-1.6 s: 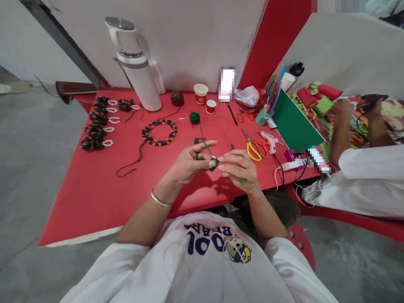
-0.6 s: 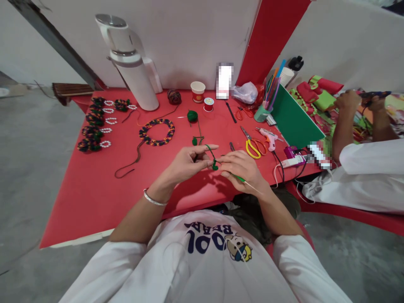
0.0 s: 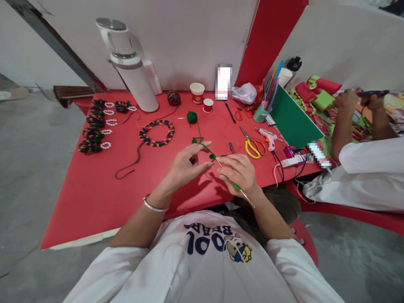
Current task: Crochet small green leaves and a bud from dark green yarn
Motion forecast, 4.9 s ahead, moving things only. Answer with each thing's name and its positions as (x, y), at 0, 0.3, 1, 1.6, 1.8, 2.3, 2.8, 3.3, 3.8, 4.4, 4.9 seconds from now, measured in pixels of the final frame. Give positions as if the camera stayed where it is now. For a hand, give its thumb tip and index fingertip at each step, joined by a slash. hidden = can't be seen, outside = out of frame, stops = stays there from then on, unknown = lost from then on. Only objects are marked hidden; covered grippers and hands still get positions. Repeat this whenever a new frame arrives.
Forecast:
green-handled crochet hook: (235, 184) (236, 186) (229, 189) (236, 183) (238, 175) (244, 167) (237, 165) (223, 166) (220, 167) (215, 173) (223, 167)
small green crochet piece: (213, 157) (214, 164) (213, 167) (212, 165) (211, 167) (210, 168) (204, 164) (199, 161) (201, 162) (204, 163) (200, 165)
right hand: (220, 176)/(215, 173) (220, 177)/(215, 174) (215, 178)/(211, 176) (221, 177)/(215, 176) (226, 175)/(220, 177) (230, 166)/(225, 167) (223, 163)/(217, 165) (209, 165)/(204, 158) (211, 164)/(203, 160) (206, 166)/(202, 158) (212, 170)/(205, 161)

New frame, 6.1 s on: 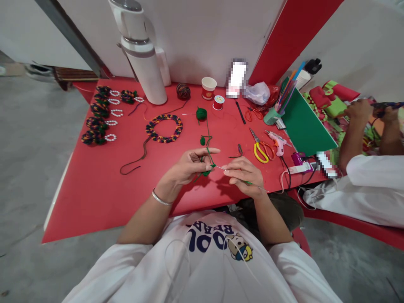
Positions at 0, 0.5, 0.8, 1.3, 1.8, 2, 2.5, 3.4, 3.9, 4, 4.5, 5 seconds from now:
green-handled crochet hook: (241, 179) (249, 177) (246, 175) (245, 174) (245, 174) (245, 175) (249, 170) (244, 168) (244, 168) (242, 168) (231, 172) (231, 170)
left hand: (213, 168)/(218, 153) (215, 166)/(216, 154) (214, 165)/(213, 157) (215, 165)/(213, 158) (216, 166)/(214, 158) (216, 165)/(214, 159) (216, 164)/(213, 157) (216, 164)/(215, 150) (216, 164)/(217, 147) (216, 164)/(217, 147) (217, 165)/(218, 143) (221, 163)/(207, 130)
right hand: (229, 182)/(222, 176) (235, 179)/(229, 172) (232, 175)/(226, 170) (231, 174)/(225, 168) (231, 174)/(225, 169) (230, 174)/(223, 170) (238, 163)/(228, 162) (249, 168)/(229, 165) (248, 166)/(228, 165) (241, 165)/(227, 165) (222, 170)/(216, 165) (220, 165)/(214, 161)

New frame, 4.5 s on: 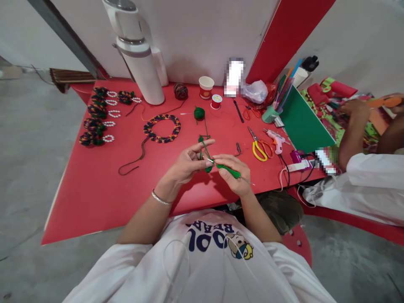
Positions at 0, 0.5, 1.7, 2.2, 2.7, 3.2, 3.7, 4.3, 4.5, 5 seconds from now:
green-handled crochet hook: (229, 170) (229, 169) (239, 160) (236, 173) (227, 183) (236, 177) (242, 168) (230, 178) (228, 180) (232, 173)
small green crochet piece: (209, 167) (211, 166) (214, 173) (212, 165) (213, 160) (208, 167) (213, 172) (213, 168) stops
left hand: (215, 164)/(215, 142) (218, 162)/(205, 129) (216, 172)/(216, 145) (213, 165)/(210, 140) (216, 160)/(205, 134) (212, 167)/(210, 141) (217, 173)/(221, 148) (218, 165)/(216, 144) (219, 165)/(217, 144) (216, 165)/(219, 144)
right hand: (220, 169)/(214, 164) (218, 164)/(212, 159) (233, 163)/(228, 169) (221, 171)/(218, 174) (215, 177)/(210, 174) (222, 179)/(214, 173) (240, 167)/(229, 171) (219, 175)/(216, 169) (219, 173)/(214, 168) (220, 169)/(218, 166)

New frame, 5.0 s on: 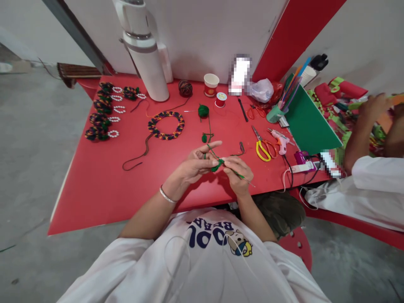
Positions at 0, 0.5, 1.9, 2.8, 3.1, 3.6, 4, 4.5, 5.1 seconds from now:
green-handled crochet hook: (236, 173) (243, 173) (235, 174) (246, 160) (247, 161) (245, 164) (238, 174) (247, 165) (246, 164)
left hand: (220, 163)/(223, 143) (221, 164)/(224, 145) (224, 163)/(222, 145) (221, 173)/(226, 159) (221, 171)/(225, 156) (216, 169)/(223, 154) (216, 162)/(219, 149) (219, 163)/(221, 151) (220, 168)/(222, 147)
right hand: (224, 168)/(222, 164) (230, 173)/(227, 169) (224, 167)/(219, 164) (238, 165)/(233, 167) (236, 166)/(232, 168) (233, 166)/(228, 167) (225, 170)/(221, 170) (234, 162)/(230, 163) (237, 161)/(232, 162)

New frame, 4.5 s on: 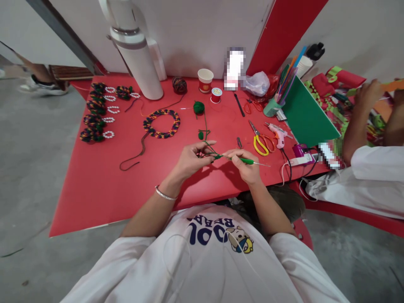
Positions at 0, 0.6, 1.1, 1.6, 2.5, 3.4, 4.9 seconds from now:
green-handled crochet hook: (244, 160) (243, 158) (243, 158) (228, 178) (231, 173) (228, 173) (243, 169)
left hand: (216, 159)/(217, 147) (217, 163)/(219, 143) (216, 163)/(218, 144) (218, 159)/(216, 139) (213, 153)/(215, 143) (219, 157)/(217, 136) (219, 160)/(223, 143)
right hand: (230, 157)/(226, 159) (234, 156)/(229, 157) (231, 159)/(228, 161) (217, 169)/(212, 165) (220, 167)/(216, 160) (217, 168)/(216, 161) (233, 166)/(224, 163)

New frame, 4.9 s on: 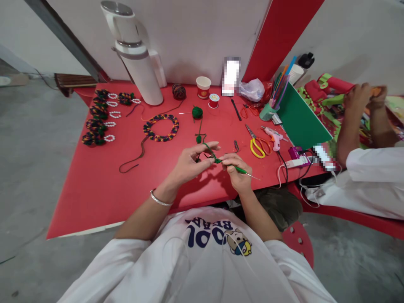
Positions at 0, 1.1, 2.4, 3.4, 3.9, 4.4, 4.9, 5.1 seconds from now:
green-handled crochet hook: (238, 169) (230, 176) (243, 165) (243, 166) (238, 162) (236, 161) (240, 155) (240, 155)
small green crochet piece: (217, 161) (214, 163) (212, 166) (208, 163) (212, 161) stops
left hand: (215, 161)/(219, 145) (216, 162)/(221, 145) (214, 166)/(216, 165) (211, 163)/(220, 148) (215, 161)/(221, 149) (218, 162)/(220, 149) (215, 163)/(217, 155) (214, 163)/(216, 154)
right hand: (228, 167)/(220, 164) (214, 174)/(213, 167) (235, 166)/(225, 166) (229, 173)/(223, 165) (229, 165)/(220, 162) (227, 162)/(219, 156) (232, 158)/(226, 159) (230, 158)/(226, 159)

